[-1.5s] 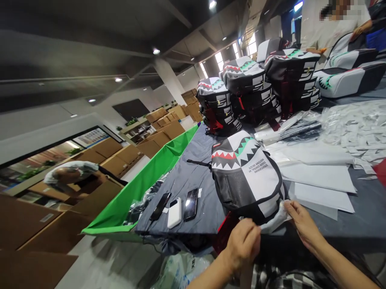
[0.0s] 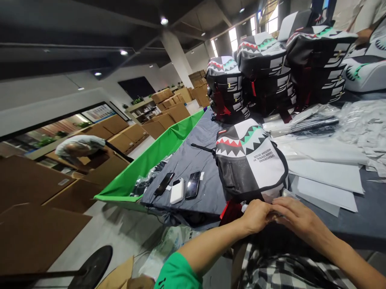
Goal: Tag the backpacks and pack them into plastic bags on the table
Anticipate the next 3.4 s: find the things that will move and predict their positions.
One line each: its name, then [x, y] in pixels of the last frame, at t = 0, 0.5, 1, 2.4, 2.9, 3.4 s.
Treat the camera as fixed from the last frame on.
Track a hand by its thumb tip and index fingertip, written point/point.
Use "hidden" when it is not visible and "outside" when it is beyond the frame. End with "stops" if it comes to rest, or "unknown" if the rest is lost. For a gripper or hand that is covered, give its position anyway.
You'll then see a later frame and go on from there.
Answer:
white foam wrapping sheet: [286, 197] [268, 214] [281, 209] [292, 201] [293, 204] [291, 201]
left hand: [279, 221]/[273, 221] [266, 222]/[261, 203] [289, 201]/[287, 221] [287, 213]/[286, 207] [297, 223]/[292, 213] [290, 212]/[289, 210]
right hand: [284, 213]/[277, 207] [275, 206]/[270, 208] [285, 199]/[278, 200] outside [366, 227]/[361, 241] [290, 215]/[287, 221]

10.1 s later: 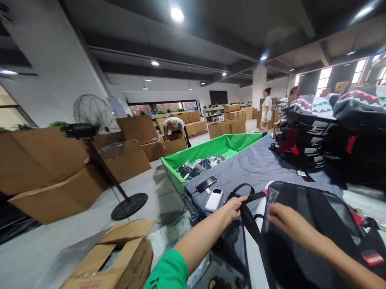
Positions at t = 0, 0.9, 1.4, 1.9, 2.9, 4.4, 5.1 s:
black and white shark-teeth backpack: [308, 241] [295, 218] [301, 234] [310, 242] [309, 237] [297, 227] [305, 261]
right hand: [269, 220]/[268, 222] [254, 193]/[251, 189] [286, 203]/[282, 202] [364, 250]/[348, 244] [379, 222]/outside unknown

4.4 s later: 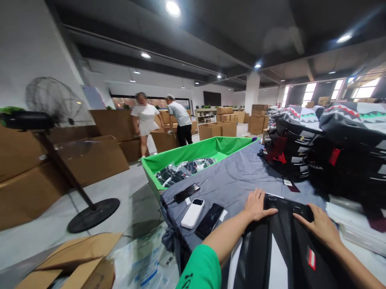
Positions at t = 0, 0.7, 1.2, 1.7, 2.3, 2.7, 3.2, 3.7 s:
black and white shark-teeth backpack: [283, 247] [292, 287] [291, 273] [295, 265] [298, 258] [293, 276] [292, 269] [290, 262]
left hand: [277, 207]/[264, 189] [273, 239]/[270, 225] [297, 232]/[281, 210] [305, 245]/[293, 218] [305, 242]/[300, 223] [296, 224]/[297, 213] outside [286, 281]/[294, 261]

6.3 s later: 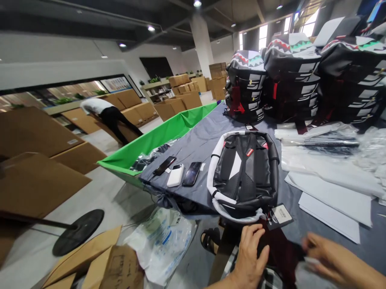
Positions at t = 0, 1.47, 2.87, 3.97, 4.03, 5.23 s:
red and black hang tags: [279, 220] [299, 247] [285, 250] [279, 248] [279, 248] [273, 245]
small clear plastic bag: hidden [278, 232] [284, 242] [279, 241] [279, 241] [275, 240]
left hand: [266, 246]/[267, 232] [288, 239]/[287, 240] [266, 219]/[265, 225] unknown

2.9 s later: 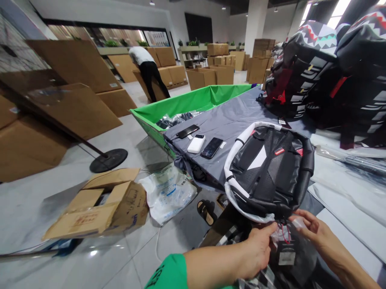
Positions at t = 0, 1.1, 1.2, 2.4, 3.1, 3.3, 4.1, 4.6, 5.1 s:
red and black hang tags: [286, 252] [282, 248] [281, 248] [276, 243] [275, 252] [277, 253] [274, 244] stops
small clear plastic bag: [289, 246] [288, 243] [287, 243] [283, 241] [277, 248] [277, 249] [274, 241] [273, 239] [273, 243]
right hand: [294, 223]/[292, 212] [293, 215]/[294, 216] [290, 214]/[292, 217] [282, 234]/[278, 223] [280, 217]/[277, 220] [281, 221]/[275, 219] [276, 231]/[274, 221] [274, 224]/[275, 220] [277, 220]/[277, 224]

